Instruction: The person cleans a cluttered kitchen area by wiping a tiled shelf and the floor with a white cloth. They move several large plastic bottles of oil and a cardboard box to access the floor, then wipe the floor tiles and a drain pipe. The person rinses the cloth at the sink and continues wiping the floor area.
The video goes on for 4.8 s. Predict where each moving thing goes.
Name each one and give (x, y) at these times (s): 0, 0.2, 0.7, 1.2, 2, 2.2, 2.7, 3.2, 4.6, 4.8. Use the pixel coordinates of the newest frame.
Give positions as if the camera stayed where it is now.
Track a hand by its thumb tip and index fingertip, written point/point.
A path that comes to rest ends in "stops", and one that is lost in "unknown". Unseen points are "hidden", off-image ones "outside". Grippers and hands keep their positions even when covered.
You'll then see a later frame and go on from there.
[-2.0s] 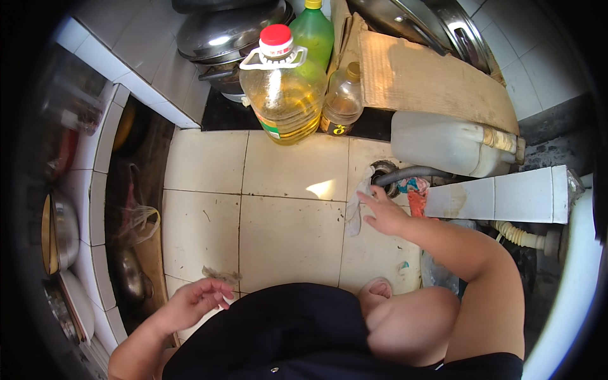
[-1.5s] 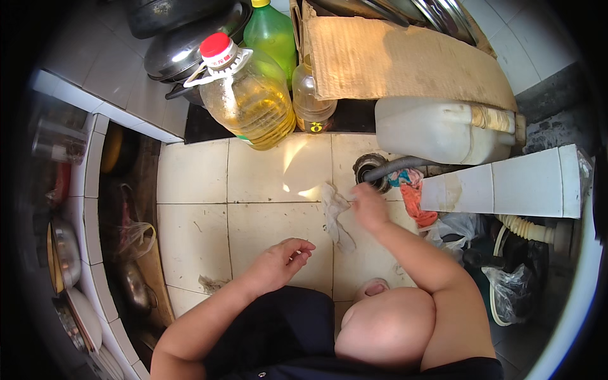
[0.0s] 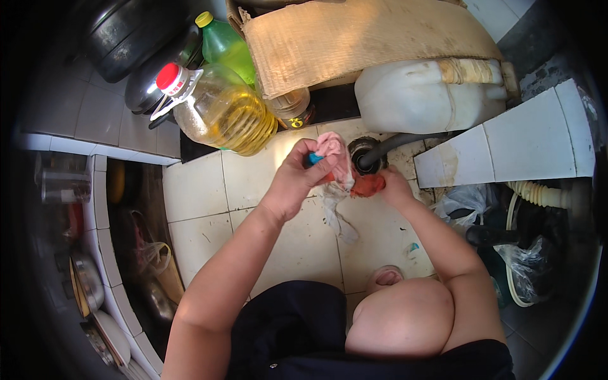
orange and blue rag: (346, 171) (335, 162) (354, 155) (323, 179) (338, 174) (337, 173) (305, 184) (221, 322) hidden hidden
left hand: (330, 159)/(324, 154) (301, 155)/(293, 152) (308, 150)/(308, 147) (265, 161)/(275, 163) (296, 189)/(279, 170) (298, 191)/(295, 177) (243, 184)/(252, 174) (203, 286)/(232, 273) unknown
right hand: (379, 188)/(379, 173) (393, 175)/(400, 167) (387, 167)/(387, 165) (384, 169)/(379, 171) (382, 187)/(376, 177) (379, 187)/(376, 176) (363, 175)/(360, 179) (182, 320)/(194, 335) unknown

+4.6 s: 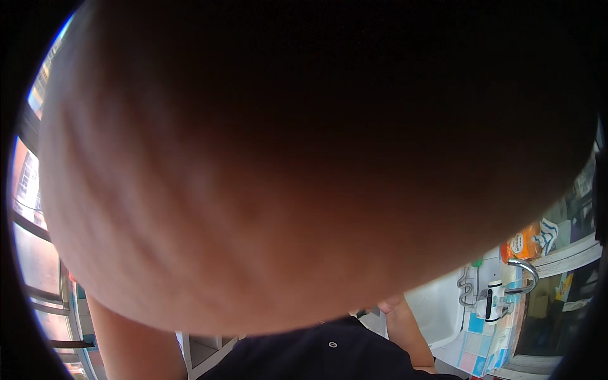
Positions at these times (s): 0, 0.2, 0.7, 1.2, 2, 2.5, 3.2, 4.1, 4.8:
orange and blue rag: hidden (363, 279) (366, 282) (420, 293) (464, 256) (451, 260) (454, 252) (445, 250) (440, 258)
left hand: (496, 97)/(518, 81) (481, 97)/(502, 84) (347, 271)/(383, 250) (416, 282)/(432, 269) (462, 255)/(468, 241) (459, 254)/(468, 243) (450, 242)/(450, 251) (445, 235)/(450, 246) (442, 248)/(439, 254)
right hand: (377, 268)/(375, 279) (384, 263)/(376, 269) (397, 277)/(384, 274) (460, 326)/(459, 323) (501, 320)/(510, 319) (459, 274)/(448, 267) (454, 249)/(449, 252) (449, 251)/(458, 242) (455, 250)/(450, 249)

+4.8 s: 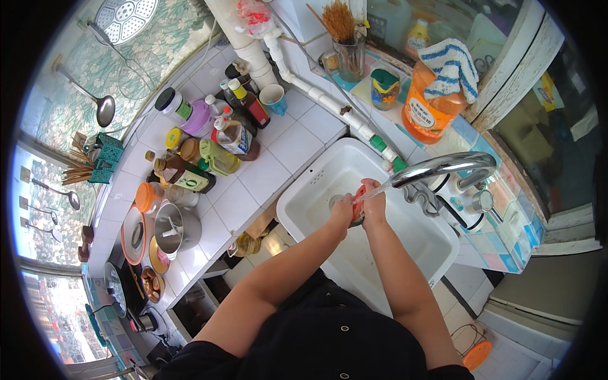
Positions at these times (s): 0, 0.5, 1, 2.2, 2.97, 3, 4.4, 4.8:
orange and blue rag: (358, 204) (341, 200) (356, 202) (364, 206) (355, 210) (356, 211) (367, 207) (352, 205)
left hand: (352, 193)/(357, 198) (342, 184)/(358, 187) (357, 190)/(366, 192) (355, 196)/(360, 192) (362, 194)/(372, 193) (365, 197)/(374, 196) (361, 190)/(365, 207) (349, 187)/(352, 192)
right hand: (368, 182)/(362, 185) (340, 209)/(344, 186) (356, 193)/(353, 191) (368, 186)/(364, 188) (340, 212)/(343, 199) (341, 209)/(345, 199) (382, 182)/(374, 190) (430, 213)/(433, 203)

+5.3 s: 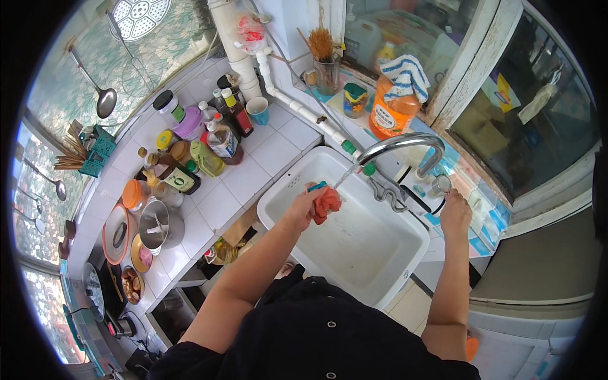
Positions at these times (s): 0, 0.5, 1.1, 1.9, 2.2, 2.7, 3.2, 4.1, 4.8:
orange and blue rag: (325, 201) (327, 216) (345, 214) (342, 212) (336, 233) (283, 254) (277, 264) stops
left hand: (325, 186)/(324, 187) (336, 202)/(335, 203) (340, 191)/(348, 202) (343, 209)/(351, 209) (327, 233)/(331, 235) (262, 276)/(260, 272) (248, 328)/(242, 319) (275, 356)/(270, 356) (272, 352)/(276, 351)
right hand: (448, 197)/(452, 197) (432, 198)/(431, 205) (354, 213)/(363, 201) (363, 202)/(357, 208) (340, 221)/(333, 226) (279, 260)/(278, 256) (267, 302)/(267, 293) (309, 305)/(315, 300) (280, 343)/(268, 334)

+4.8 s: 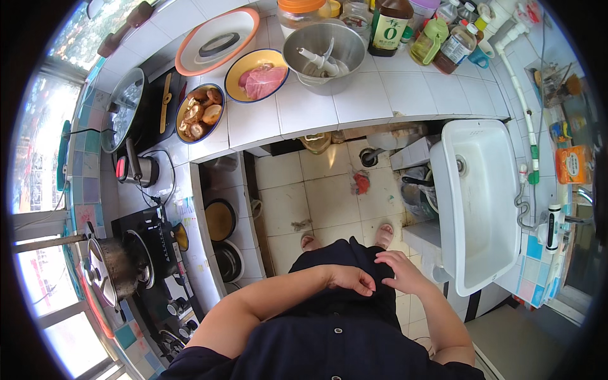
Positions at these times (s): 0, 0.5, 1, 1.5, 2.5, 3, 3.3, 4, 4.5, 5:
white cloth: hidden (360, 174) (360, 174) (355, 175) (382, 165) stops
orange and blue rag: (361, 182) (361, 182) (359, 184) (369, 206) stops
large white plastic jerrycan: hidden (397, 136) (397, 136) (397, 136) (397, 136) (397, 135) (395, 135) (339, 165) (316, 176) (314, 174)
left hand: (370, 294)/(371, 295) (376, 280)/(380, 284) (346, 189)/(348, 186) (353, 186)/(354, 179) (375, 156)/(379, 147) (387, 137)/(387, 131) (380, 137)/(381, 131) (320, 174)/(318, 168) (295, 188)/(291, 183) (299, 187)/(294, 178)
right hand: (380, 286)/(371, 268) (409, 287)/(408, 288) (361, 195)/(358, 182) (366, 203)/(365, 201) (391, 154)/(399, 153) (389, 156)/(393, 155) (394, 152)/(392, 151) (367, 167)/(365, 165) (378, 169)/(382, 164) (365, 173)/(370, 164)

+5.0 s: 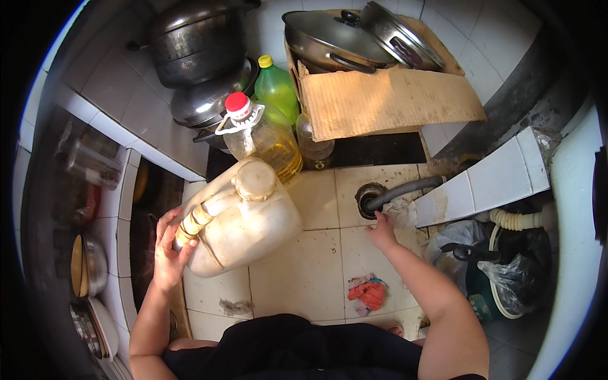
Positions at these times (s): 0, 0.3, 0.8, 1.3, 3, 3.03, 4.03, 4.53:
white cloth: (401, 211) (401, 211) (401, 211) (401, 211) (401, 211) (401, 211) (399, 211) (417, 161)
large white plastic jerrycan: (239, 220) (250, 230) (323, 119) (415, 14) (432, 15) (432, 15) hidden hidden
left hand: (198, 243)/(188, 222) (192, 249)/(187, 223) (154, 144)/(183, 132) outside/(333, 6) (328, 201)/(338, 187) (322, 210)/(330, 197) (303, 236)/(297, 218) (302, 237)/(297, 220)
right hand: (365, 228)/(376, 212) (350, 255)/(353, 240) (349, 246)/(347, 243) (342, 246)/(340, 245) (347, 240)/(345, 237) (348, 240)/(345, 236) (401, 219)/(408, 211) (422, 167)/(427, 159)

